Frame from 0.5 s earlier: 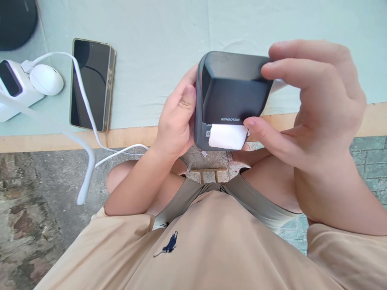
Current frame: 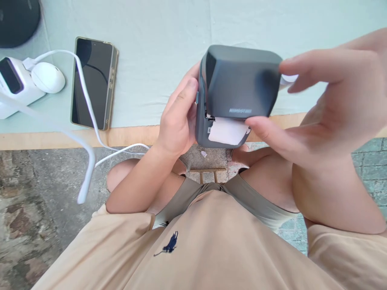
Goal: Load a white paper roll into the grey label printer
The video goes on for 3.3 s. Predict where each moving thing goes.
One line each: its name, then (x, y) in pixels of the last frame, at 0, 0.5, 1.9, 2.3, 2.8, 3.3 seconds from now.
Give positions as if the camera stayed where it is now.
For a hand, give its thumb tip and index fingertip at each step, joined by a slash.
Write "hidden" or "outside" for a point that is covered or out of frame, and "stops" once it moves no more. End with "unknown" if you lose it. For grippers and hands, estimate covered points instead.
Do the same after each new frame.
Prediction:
grey label printer: (235, 98) (223, 83) (217, 77) (218, 77) (218, 80) (219, 89)
thick white paper roll with small core: (287, 81) (287, 81) (287, 81) (287, 81) (320, 39) (251, 68)
thin white label roll with wide black core: (229, 131) (225, 92) (323, 33) (327, 24) stops
left hand: (194, 74)/(220, 57) (203, 78)/(214, 68) (193, 57)/(225, 33) (195, 64)/(219, 33) (198, 68)/(218, 40) (214, 81)/(216, 64)
right hand: (246, 125)/(273, 76) (272, 68)/(254, 60) (306, 57)/(333, 2) (271, 99)/(280, 54) (306, 57)/(306, 24) (246, 74)/(245, 65)

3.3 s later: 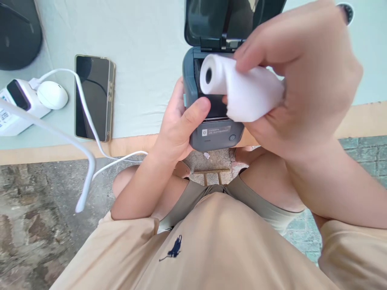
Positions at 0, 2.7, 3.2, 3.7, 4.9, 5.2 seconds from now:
grey label printer: (213, 101) (218, 101) (217, 98) (223, 92) (214, 90) (215, 90)
thick white paper roll with small core: (241, 84) (220, 141) (212, 136) (227, 106) (269, 74) (270, 74)
left hand: (206, 95)/(208, 76) (198, 99)/(207, 71) (176, 81)/(210, 83) (203, 99)/(216, 69) (185, 81)/(214, 68) (185, 81)/(212, 65)
right hand: (237, 87)/(236, 77) (230, 113)/(229, 54) (229, 130)/(233, 56) (244, 97)/(238, 73) (256, 97)/(272, 49) (293, 60)/outside

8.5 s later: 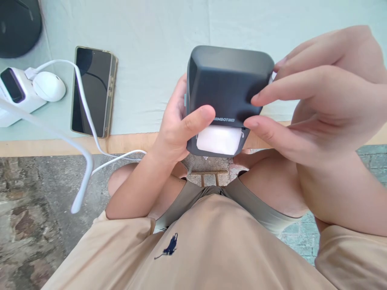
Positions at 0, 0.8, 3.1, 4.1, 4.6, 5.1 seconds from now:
thick white paper roll with small core: (277, 78) (277, 78) (277, 78) (351, 39) hidden (275, 71)
thin white label roll with wide black core: (219, 139) (227, 134) (349, 29) hidden hidden hidden
left hand: (212, 106)/(211, 72) (190, 80)/(220, 73) (193, 78)/(225, 63) (191, 78)/(225, 78) (191, 80)/(224, 68) (199, 84)/(229, 70)
right hand: (247, 125)/(251, 102) (240, 117)/(254, 89) (305, 63)/(329, 14) (331, 61)/outside unknown

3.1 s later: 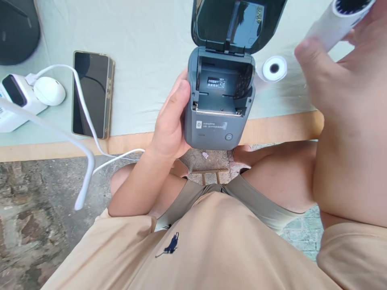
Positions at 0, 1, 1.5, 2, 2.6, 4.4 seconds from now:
grey label printer: (220, 89) (219, 90) (219, 89) (216, 96) (220, 96) (223, 87)
thick white paper roll with small core: (270, 72) (335, 31) (336, 32) (266, 64) (224, 83) (224, 110)
thin white label roll with wide black core: (336, 23) hidden hidden hidden (318, 37) (318, 37)
left hand: (186, 76)/(215, 60) (184, 76)/(217, 75) (184, 78)/(215, 65) (191, 82)/(219, 67) (191, 82)/(219, 65) (218, 136)/(189, 49)
right hand: (296, 58)/(317, 9) (317, 54)/outside unknown

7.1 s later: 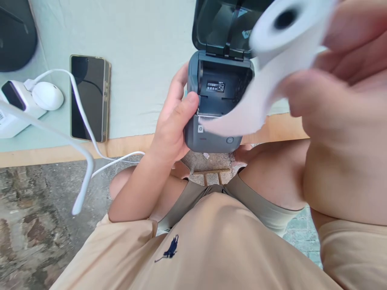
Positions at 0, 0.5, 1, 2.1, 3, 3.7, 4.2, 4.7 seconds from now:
grey label printer: (219, 92) (216, 93) (215, 92) (213, 100) (216, 90) (217, 93) (216, 98) (218, 97)
thick white paper roll with small core: hidden (323, 51) (277, 84) stops
thin white label roll with wide black core: hidden hidden (315, 33) (244, 74) (217, 108) (219, 128) (215, 139) (221, 134)
left hand: (192, 90)/(205, 65) (187, 85)/(206, 63) (188, 85)/(202, 64) (197, 102)/(200, 63) (209, 125)/(201, 68) (208, 120)/(195, 62) (205, 110)/(202, 74) (177, 81)/(203, 79)

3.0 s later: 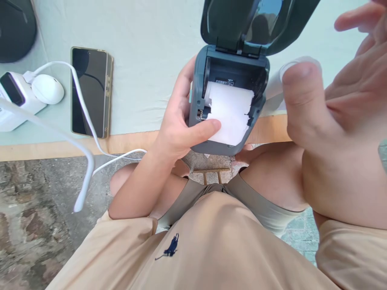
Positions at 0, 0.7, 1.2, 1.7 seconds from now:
grey label printer: (229, 87) (228, 91) (229, 95) (229, 95)
thin white label roll with wide black core: (229, 106) (229, 127) (226, 139) (231, 134)
left hand: (219, 124)/(213, 63) (218, 119)/(206, 57) (217, 108)/(214, 70) (187, 76)/(214, 74)

